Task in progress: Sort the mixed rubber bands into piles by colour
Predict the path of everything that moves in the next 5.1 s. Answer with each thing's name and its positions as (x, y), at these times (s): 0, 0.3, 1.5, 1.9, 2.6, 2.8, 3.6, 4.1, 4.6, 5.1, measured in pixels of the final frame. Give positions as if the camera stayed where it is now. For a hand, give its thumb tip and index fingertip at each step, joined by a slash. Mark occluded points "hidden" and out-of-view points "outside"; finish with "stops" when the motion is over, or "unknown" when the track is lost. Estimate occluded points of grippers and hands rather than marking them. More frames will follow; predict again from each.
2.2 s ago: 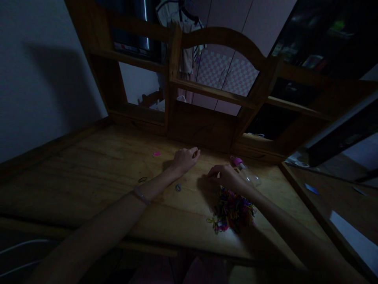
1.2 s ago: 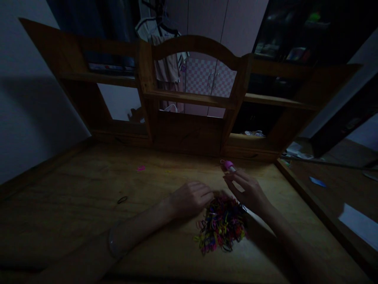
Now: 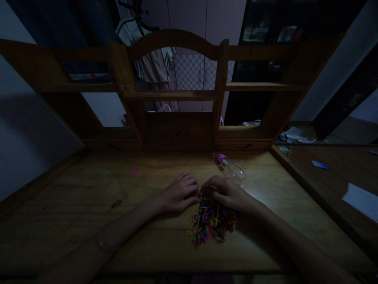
red rubber band: hidden (199, 194) (183, 185) stops
blue rubber band: hidden hidden hidden hidden hidden hidden (204, 194) (195, 185) (159, 200) hidden
left hand: (199, 202)/(195, 198) (200, 196)/(196, 196) (184, 168)/(188, 166) (171, 185)/(175, 186) (194, 185)/(196, 182) (202, 194)/(206, 191) (203, 201)/(207, 196) (195, 188)/(199, 186) (157, 207)/(162, 202) (191, 183)/(195, 181)
right hand: (215, 194)/(204, 189) (214, 194)/(204, 193) (214, 194)/(205, 194) (215, 187)/(208, 190) (219, 177)/(211, 178) (217, 176)/(211, 176) (214, 177)/(212, 182) (216, 178)/(213, 182) (216, 179)/(213, 183) (215, 184)/(210, 181)

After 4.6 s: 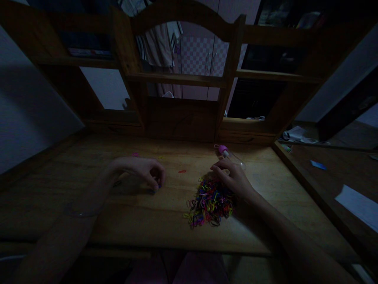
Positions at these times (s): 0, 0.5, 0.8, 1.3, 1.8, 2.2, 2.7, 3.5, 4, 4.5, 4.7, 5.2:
orange-red rubber band: hidden hidden hidden hidden (214, 180) (214, 176) (218, 172) (200, 171) (201, 177) (201, 174) (191, 165) (190, 173)
left hand: (156, 189)/(161, 185) (191, 170)/(195, 168) (190, 171)/(195, 170) (192, 175)/(196, 174) (194, 179)/(198, 177) (197, 184)/(197, 184) (181, 169)/(179, 169) (197, 176)/(202, 169) (199, 182)/(202, 177) (196, 177)/(199, 174) (189, 166)/(190, 165) (190, 172)/(190, 173)
right hand: (216, 167)/(213, 171) (215, 172)/(210, 170) (222, 184)/(211, 174) (212, 186)/(208, 184) (215, 180)/(214, 181) (216, 170)/(216, 171) (219, 166)/(219, 165) (211, 168)/(207, 163) (206, 176)/(208, 174) (210, 172)/(207, 172) (220, 179)/(216, 179) (217, 199)/(212, 196)

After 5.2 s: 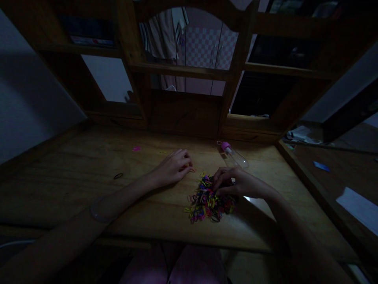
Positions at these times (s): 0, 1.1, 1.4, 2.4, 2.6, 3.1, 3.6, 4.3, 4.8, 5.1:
yellow rubber band: (214, 192) (204, 174) (204, 171) (163, 147) stops
yellow rubber band: hidden hidden hidden hidden hidden hidden hidden (212, 176) (205, 177) (201, 174)
left hand: (192, 167)/(192, 168) (202, 181)/(205, 173) (200, 178)/(202, 175) (161, 139)/(160, 145) (167, 140)/(167, 146) (192, 168)/(190, 169) (191, 168)/(189, 170) (194, 176)/(198, 172) (195, 186)/(209, 185) (196, 191)/(205, 189)
right hand: (219, 195)/(214, 192) (211, 174)/(209, 170) (209, 174)/(206, 170) (223, 159)/(219, 158) (214, 177)/(211, 174) (218, 210)/(207, 197) (213, 208)/(207, 203) (216, 181)/(215, 179) (210, 180)/(211, 177) (208, 184)/(208, 182)

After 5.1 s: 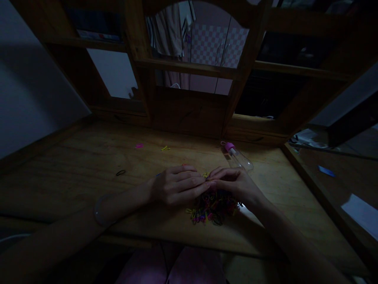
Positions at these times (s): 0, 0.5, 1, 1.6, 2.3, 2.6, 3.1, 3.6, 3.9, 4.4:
yellow rubber band: (206, 176) (166, 146) (166, 147) (166, 148) (166, 148) (166, 148) (166, 148) (166, 148) hidden hidden
left hand: (200, 193)/(209, 191) (171, 145)/(169, 146) (166, 145)/(166, 145) (192, 163)/(199, 158) (200, 181)/(203, 177) (200, 181)/(203, 177) (200, 180)/(203, 177) (198, 177)/(204, 174) (178, 147)/(188, 144) (180, 150)/(191, 147)
right hand: (212, 186)/(212, 184) (236, 158)/(230, 162) (229, 162)/(225, 166) (223, 170)/(219, 171) (229, 203)/(218, 186) (227, 201)/(217, 190) (225, 199)/(218, 192) (224, 194)/(220, 191) (226, 182)/(223, 180) (226, 169)/(220, 168)

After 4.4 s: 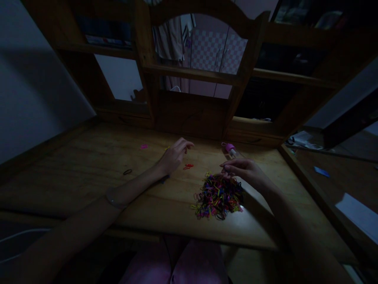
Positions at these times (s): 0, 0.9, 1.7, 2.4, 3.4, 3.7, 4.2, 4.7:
black rubber band: hidden hidden hidden hidden hidden hidden (210, 189) (193, 156)
left hand: (184, 151)/(195, 147) (186, 148)/(192, 147) (199, 205)/(204, 191) (204, 197)/(202, 191) (207, 195)/(205, 189) (207, 194)/(212, 183) (207, 197)/(212, 192) (191, 157)/(193, 157)
right hand: (228, 167)/(222, 167) (208, 171)/(205, 168) (224, 217)/(223, 218) (228, 203)/(224, 202) (234, 193)/(234, 192) (227, 192)/(226, 193) (213, 192)/(212, 192) (233, 192)/(233, 191)

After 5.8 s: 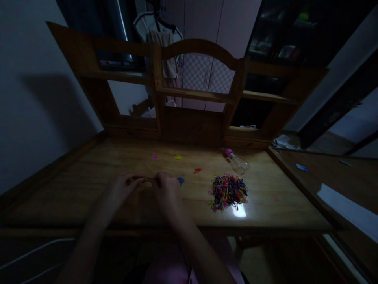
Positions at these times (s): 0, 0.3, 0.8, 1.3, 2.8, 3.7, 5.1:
left hand: (143, 179)/(143, 178) (138, 172)/(137, 171) (207, 169)/(206, 172) (213, 174)/(215, 176) (216, 180)/(215, 182) stops
right hand: (154, 181)/(153, 182) (158, 180)/(156, 174) (252, 186)/(250, 181) (249, 191)/(245, 185) (243, 190)/(241, 189) (232, 201)/(232, 200) (239, 198)/(237, 195)

